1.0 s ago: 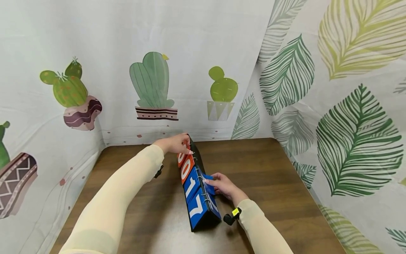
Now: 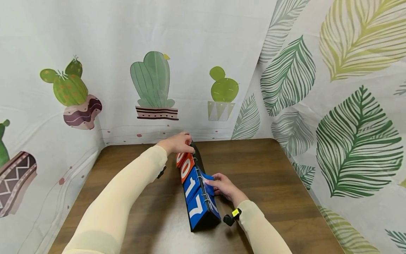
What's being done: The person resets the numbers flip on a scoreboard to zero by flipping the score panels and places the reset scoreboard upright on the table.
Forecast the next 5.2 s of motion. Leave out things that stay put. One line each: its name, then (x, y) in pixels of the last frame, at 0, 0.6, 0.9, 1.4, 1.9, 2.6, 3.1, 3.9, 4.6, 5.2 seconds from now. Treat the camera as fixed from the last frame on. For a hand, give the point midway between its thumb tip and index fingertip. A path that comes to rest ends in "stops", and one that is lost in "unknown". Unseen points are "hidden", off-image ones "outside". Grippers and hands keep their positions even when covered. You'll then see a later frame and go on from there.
blue 1/0 number card: (209, 183) (209, 182) (210, 182) (216, 174) (215, 168) (209, 163) (198, 159) (193, 167) (179, 177) (183, 185)
right hand: (204, 179) (205, 179) (207, 176) (219, 165) (220, 162) (212, 151) (191, 153) (188, 166) (185, 179) (185, 182)

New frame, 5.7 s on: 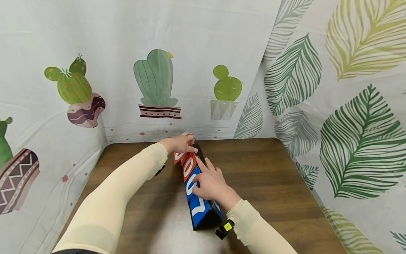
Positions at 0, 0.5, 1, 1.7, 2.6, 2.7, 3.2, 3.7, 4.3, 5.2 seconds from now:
blue 7/6 number card: (217, 209) (217, 209) (217, 209) (216, 206) (219, 205) (219, 204) (220, 203) (221, 203) (222, 203) (225, 201)
right hand: (189, 184) (185, 181) (203, 181) (209, 195) (216, 196) (216, 196) (218, 196) (217, 194) (221, 195) (227, 193)

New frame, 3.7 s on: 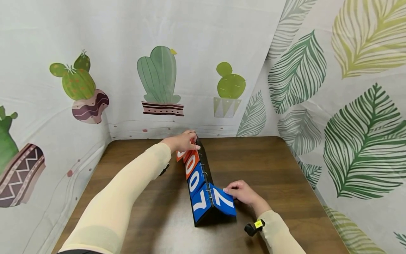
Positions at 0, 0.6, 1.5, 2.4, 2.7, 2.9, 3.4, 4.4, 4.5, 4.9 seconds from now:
blue 7/6 number card: (223, 200) (224, 200) (227, 198) (231, 193) (231, 188) (230, 186) (225, 179) (192, 188) (190, 189) (184, 200)
right hand: (219, 191) (223, 192) (229, 191) (236, 184) (237, 177) (237, 176) (228, 168) (192, 186) (191, 188) (191, 192)

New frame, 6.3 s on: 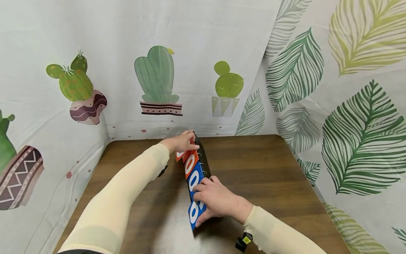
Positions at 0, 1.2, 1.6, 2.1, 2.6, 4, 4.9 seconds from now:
right hand: (191, 212) (213, 176) (212, 189) (211, 191) (214, 194) (216, 198) (222, 199)

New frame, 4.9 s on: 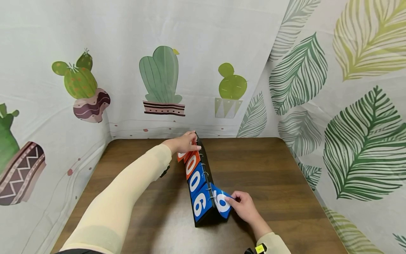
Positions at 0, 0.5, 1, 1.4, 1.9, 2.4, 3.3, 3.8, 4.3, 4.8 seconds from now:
blue 6/5 number card: (222, 202) (228, 199) (231, 190) (228, 183) (215, 179) (188, 191) (186, 200) (188, 191) (201, 187) (191, 202)
right hand: (223, 200) (228, 194) (235, 182) (233, 173) (209, 184) (195, 195) (191, 203) (198, 195) (202, 189) (198, 199)

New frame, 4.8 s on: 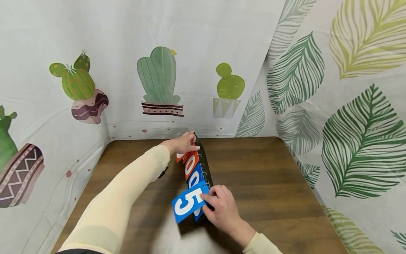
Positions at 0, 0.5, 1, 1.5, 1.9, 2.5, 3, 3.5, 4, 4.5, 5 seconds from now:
blue 6/5 number card: (190, 202) (197, 204) (200, 206) stops
right hand: (197, 199) (197, 207) (198, 199) (214, 191) (213, 192) (213, 194) (215, 196) (218, 198) (218, 197) (218, 192) (217, 196)

